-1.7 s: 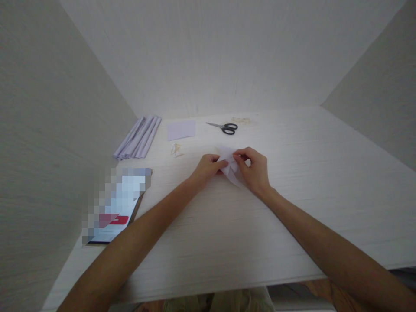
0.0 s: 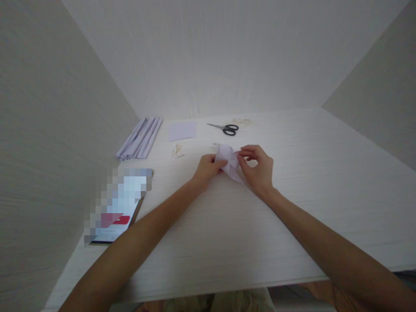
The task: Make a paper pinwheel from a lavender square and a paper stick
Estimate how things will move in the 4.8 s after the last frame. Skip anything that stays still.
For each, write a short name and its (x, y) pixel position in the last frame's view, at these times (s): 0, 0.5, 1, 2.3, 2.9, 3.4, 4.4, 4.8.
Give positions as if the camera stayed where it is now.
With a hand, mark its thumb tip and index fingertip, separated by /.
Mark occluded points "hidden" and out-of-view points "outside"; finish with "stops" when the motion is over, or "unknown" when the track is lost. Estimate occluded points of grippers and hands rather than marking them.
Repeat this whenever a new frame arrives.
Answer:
right hand: (239, 157)/(240, 150) (236, 160)/(241, 147) (234, 162)/(240, 150) (235, 162)/(238, 154) (234, 161)/(238, 155) (245, 152)/(251, 146) (234, 161)/(235, 164) (233, 161)/(235, 164)

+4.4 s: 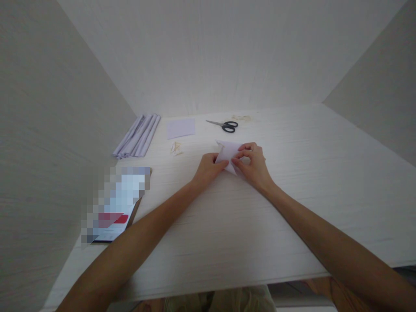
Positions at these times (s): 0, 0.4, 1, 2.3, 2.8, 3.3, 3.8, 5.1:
lavender paper pinwheel: (229, 158) (228, 156) (228, 156) (228, 156) (230, 158) (227, 157) (228, 157) (233, 172)
left hand: (228, 162)/(228, 165) (227, 162)/(226, 165) (230, 162)/(227, 166) (228, 161)/(227, 165) (228, 162)/(228, 165) (228, 160)/(227, 164) (228, 160)/(226, 164) (229, 174)/(229, 174)
right hand: (233, 158)/(234, 161) (232, 159)/(234, 161) (232, 158)/(234, 160) (234, 158)/(234, 160) (243, 150)/(245, 145) (236, 154)/(235, 156) (242, 156)/(239, 155) (247, 163)/(243, 164)

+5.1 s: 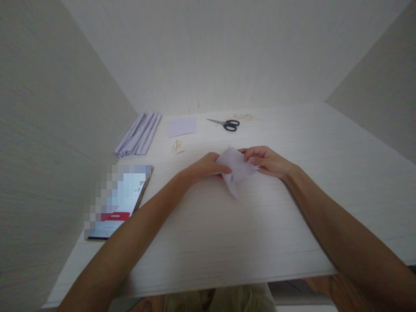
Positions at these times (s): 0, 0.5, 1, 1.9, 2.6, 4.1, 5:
right hand: (249, 161)/(246, 161) (251, 163)/(245, 161) (238, 167)/(239, 167) (235, 171)/(237, 170) (234, 171)/(237, 169) (238, 150)/(230, 149) (238, 154)/(237, 145)

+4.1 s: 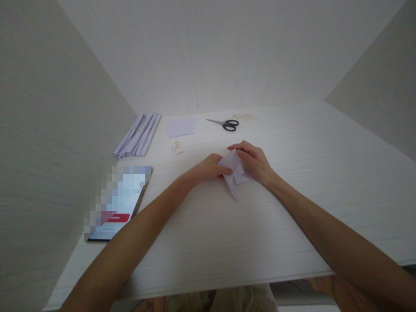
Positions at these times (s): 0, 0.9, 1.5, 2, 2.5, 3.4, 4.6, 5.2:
lavender paper pinwheel: (234, 170) (233, 169) (233, 166) (233, 166) (232, 164) (233, 164) (231, 162) (229, 161)
left hand: (233, 173)/(230, 173) (232, 172)/(229, 172) (233, 168)/(232, 169) (232, 168)/(232, 169) (231, 167)/(231, 169) (232, 167)/(232, 168) (230, 164)/(230, 165) (229, 163)/(229, 164)
right hand: (238, 151)/(229, 150) (238, 155)/(236, 146) (236, 157)/(240, 155) (235, 158)/(236, 158) (237, 157)/(237, 158) (237, 157)/(236, 159) (237, 158)/(235, 163) (235, 159)/(232, 164)

